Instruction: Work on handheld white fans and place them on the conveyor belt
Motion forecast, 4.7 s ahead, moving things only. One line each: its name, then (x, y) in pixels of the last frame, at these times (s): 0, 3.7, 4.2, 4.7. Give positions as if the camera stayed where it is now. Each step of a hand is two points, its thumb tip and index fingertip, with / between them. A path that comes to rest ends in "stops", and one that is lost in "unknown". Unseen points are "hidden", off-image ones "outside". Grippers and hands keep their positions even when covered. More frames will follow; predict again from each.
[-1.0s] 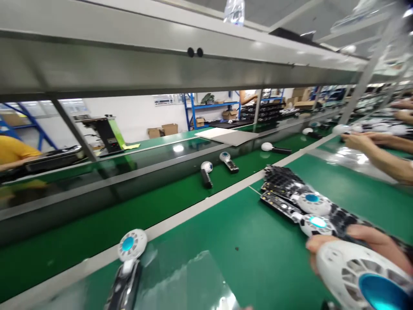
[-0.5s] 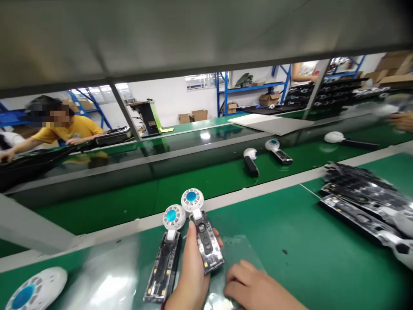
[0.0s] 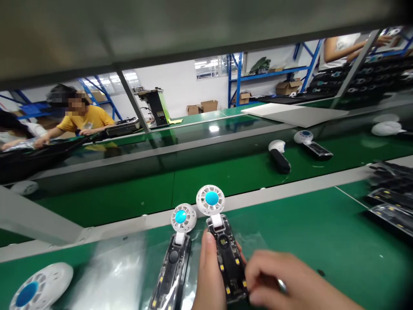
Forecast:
white handheld fan with black handle: (221, 244) (319, 168) stops
left hand: (208, 230)/(228, 234) (252, 274)/(223, 244) (258, 281)/(228, 244) (258, 280)/(229, 244)

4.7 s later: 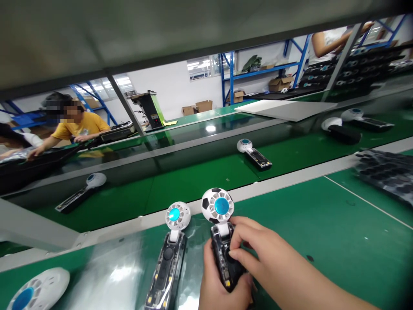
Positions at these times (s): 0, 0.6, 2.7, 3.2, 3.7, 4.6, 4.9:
white handheld fan with black handle: (170, 256) (170, 256) (228, 274) (224, 274) (225, 277) (223, 283) (226, 280)
soccer-ball patterned handheld fan: (223, 239) (223, 243) (231, 157) stops
right hand: (239, 251)/(238, 258) (229, 256)/(218, 221) (238, 304)/(236, 223) (240, 290)/(230, 223) (240, 299)/(226, 228) (242, 302)/(227, 234) (242, 297)/(227, 231)

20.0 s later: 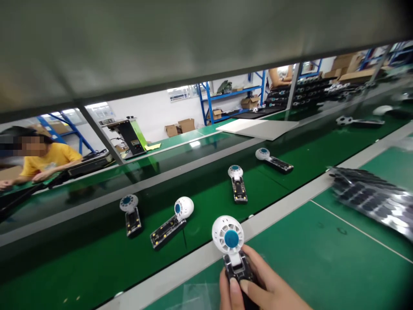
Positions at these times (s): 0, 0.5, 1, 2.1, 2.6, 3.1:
white handheld fan with black handle: (235, 260) (224, 180) stops
white handheld fan with black handle: (237, 183) (244, 177) (255, 234) (242, 286) (242, 283) (242, 280)
right hand: (241, 280)/(230, 246) (234, 183)/(235, 175) (269, 259)/(267, 227) outside (264, 305)/outside (254, 279)/(248, 291)

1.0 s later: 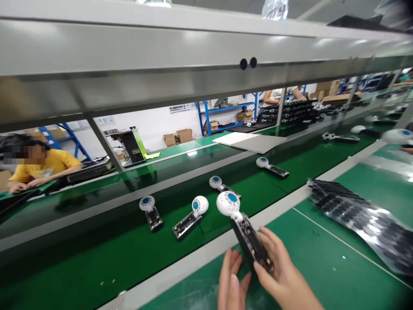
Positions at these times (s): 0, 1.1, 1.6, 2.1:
white handheld fan with black handle: (244, 232) (233, 274) (233, 271) (233, 269)
left hand: (231, 276)/(226, 252) (220, 261)/(231, 257) unknown
right hand: (255, 255)/(255, 228) outside (250, 289)/(250, 296) (243, 271)/(238, 279)

